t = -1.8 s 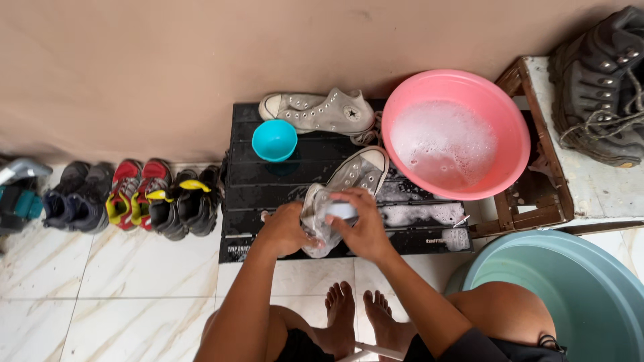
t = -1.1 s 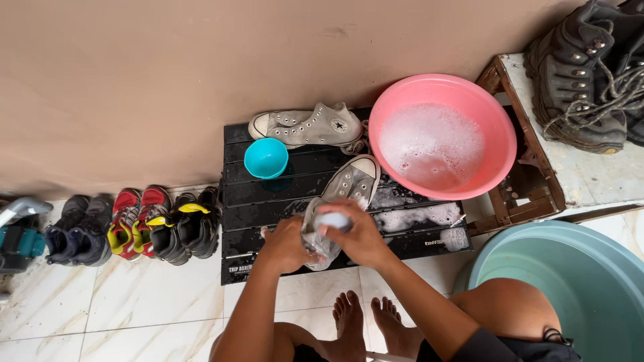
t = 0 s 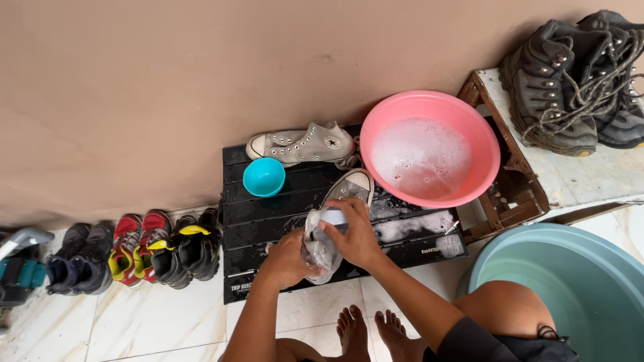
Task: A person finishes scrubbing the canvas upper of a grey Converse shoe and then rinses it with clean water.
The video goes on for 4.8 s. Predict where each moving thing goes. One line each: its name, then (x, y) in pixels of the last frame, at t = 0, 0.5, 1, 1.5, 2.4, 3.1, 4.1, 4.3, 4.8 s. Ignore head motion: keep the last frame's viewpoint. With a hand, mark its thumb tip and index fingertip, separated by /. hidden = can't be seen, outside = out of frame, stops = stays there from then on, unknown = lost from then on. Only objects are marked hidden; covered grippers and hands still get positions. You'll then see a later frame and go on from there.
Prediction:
small pale blue scrub brush: (331, 218) (332, 220) (326, 236) (337, 245) (360, 220) (345, 244) (329, 275) (340, 252) (346, 235)
left hand: (322, 270)/(312, 228) (327, 272)/(319, 226) (328, 273)/(313, 216) (331, 267)/(306, 223) (319, 251)/(300, 226) (304, 243)/(300, 245) (304, 240)/(305, 237) (305, 239)/(304, 238) (308, 243)/(304, 248)
right hand: (321, 224)/(327, 204) (318, 232)/(322, 209) (320, 249)/(321, 221) (335, 259)/(333, 246) (358, 230)/(363, 215) (336, 259)/(341, 245) (318, 290)/(326, 282) (328, 260)/(339, 251) (343, 245)/(345, 233)

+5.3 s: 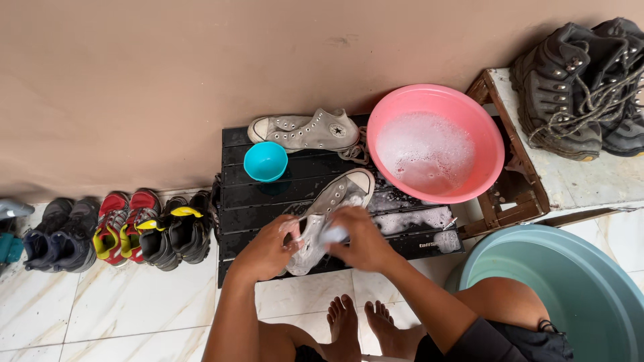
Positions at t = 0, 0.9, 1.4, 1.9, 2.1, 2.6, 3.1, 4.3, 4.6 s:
small pale blue scrub brush: (335, 234) (355, 202) (349, 206) (346, 212) (330, 238) (324, 249) (322, 250) (354, 208) (332, 229)
right hand: (338, 232)/(338, 220) (351, 210)/(355, 201) (344, 213)/(346, 205) (341, 222)/(344, 208) (326, 252)/(326, 242) (319, 269)/(320, 252) (320, 266)/(316, 250) (347, 216)/(353, 205) (326, 237)/(332, 232)

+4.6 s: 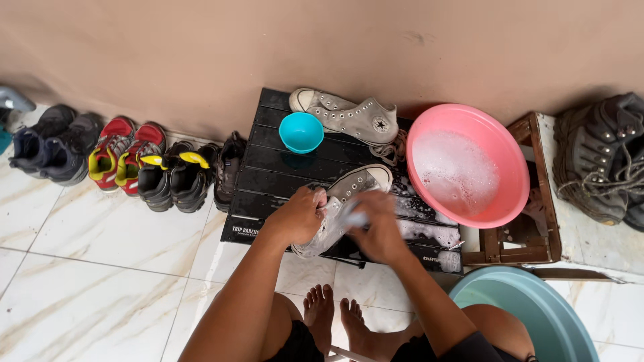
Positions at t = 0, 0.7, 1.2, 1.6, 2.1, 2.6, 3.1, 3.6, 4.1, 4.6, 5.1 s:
small pale blue scrub brush: (353, 218) (369, 199) (371, 198) (346, 219) (339, 219) (337, 214) (334, 215) (347, 209) (358, 206) (350, 225) (343, 241)
left hand: (320, 211)/(318, 211) (323, 210)/(321, 210) (320, 214)/(314, 214) (314, 212)/(309, 215) (308, 211)/(302, 211) (302, 213)/(297, 212) (308, 209)/(305, 210) (304, 212)/(306, 214) (308, 209)/(309, 212) stops
right hand: (344, 224)/(352, 221) (360, 206)/(366, 193) (364, 206)/(369, 189) (337, 230)/(343, 209) (325, 227)/(338, 218) (327, 221)/(336, 214) (321, 220)/(332, 215) (337, 214)/(346, 212) (352, 216)/(354, 203) (332, 236)/(342, 230) (332, 251)/(339, 240)

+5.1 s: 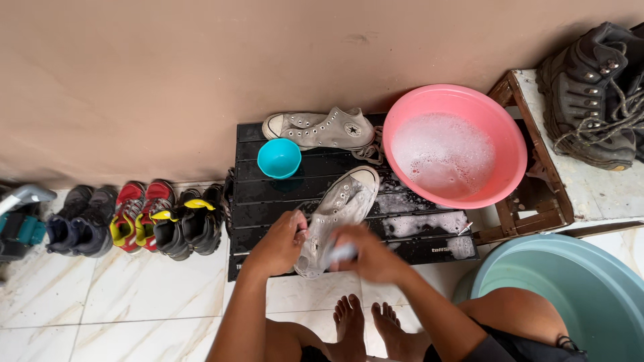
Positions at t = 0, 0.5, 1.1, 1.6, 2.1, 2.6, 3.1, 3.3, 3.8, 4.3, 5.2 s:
small pale blue scrub brush: (340, 253) (330, 265) (354, 237) (331, 260) (330, 249) (337, 234) (442, 172) (431, 179) (395, 204) (354, 221) (354, 233)
left hand: (304, 233)/(302, 231) (298, 232)/(300, 233) (305, 229)/(299, 229) (302, 221)/(301, 229) (305, 226)/(301, 230) (299, 224)/(299, 233) (308, 244)/(288, 235) (302, 242)/(290, 230) (318, 228)/(319, 218) (277, 218)/(278, 231) (292, 226)/(297, 218)
right hand: (332, 266)/(336, 253) (323, 281)/(333, 273) (341, 242)/(355, 232) (320, 275)/(330, 264) (317, 261)/(327, 253) (332, 242)/(339, 238) (436, 180)/(444, 171) (426, 187)/(431, 179) (385, 219)/(393, 206) (341, 229)/(348, 212) (344, 244)/(354, 228)

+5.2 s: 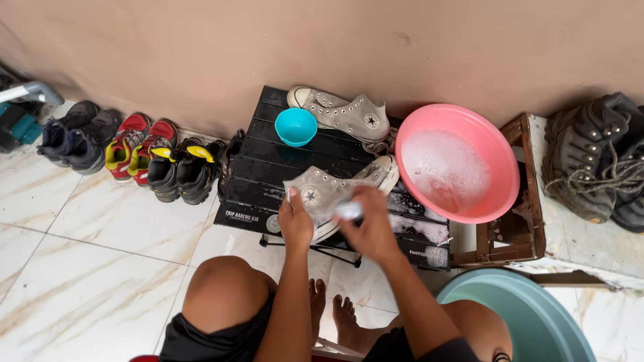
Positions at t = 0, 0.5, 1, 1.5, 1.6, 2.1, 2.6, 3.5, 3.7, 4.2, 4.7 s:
grey Converse high-top shoe: (342, 198) (347, 189) (345, 188) (346, 192) (346, 190) (347, 189) (349, 191) (347, 192) (348, 194) (362, 195) (350, 200)
small pale blue scrub brush: (348, 211) (329, 220) (337, 201) (336, 201) (330, 205) (315, 204) (326, 207) (330, 210) (342, 215) (402, 207) (384, 209)
left hand: (292, 191)/(297, 187) (300, 201)/(304, 191) (313, 197)/(294, 176) (309, 219)/(308, 174) (307, 218)/(300, 180) (303, 218)/(300, 192) (303, 206)/(298, 192) (299, 190)/(300, 189) (295, 188)/(297, 188) (326, 221)/(324, 219) (307, 211)/(308, 194)
right hand: (336, 218)/(349, 206) (313, 233)/(329, 221) (328, 209)/(342, 204) (325, 209)/(340, 203) (319, 214)/(334, 208) (302, 215)/(318, 207) (315, 220)/(328, 207) (323, 220)/(334, 210) (334, 223)/(346, 217) (391, 210)/(404, 207) (375, 211)/(386, 209)

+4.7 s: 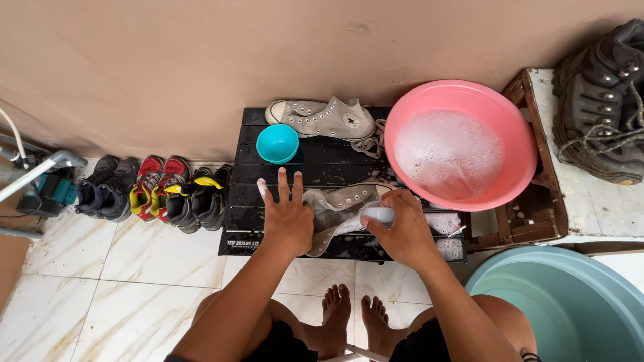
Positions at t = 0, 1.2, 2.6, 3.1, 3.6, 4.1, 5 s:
small pale blue scrub brush: (377, 215) (391, 206) (335, 258) (346, 266) (360, 236) (370, 234) (361, 257)
left hand: (301, 230)/(301, 212) (333, 186)/(334, 182) (344, 219)/(330, 227) (315, 201)/(307, 195) (329, 224)/(326, 229) (318, 186)/(311, 180) (334, 159)/(332, 165)
right hand: (367, 219)/(380, 214) (380, 211)/(394, 206) (326, 271)/(335, 241) (340, 282)/(336, 263) (350, 247)/(356, 223) (361, 244)/(364, 220) (358, 268)/(352, 222)

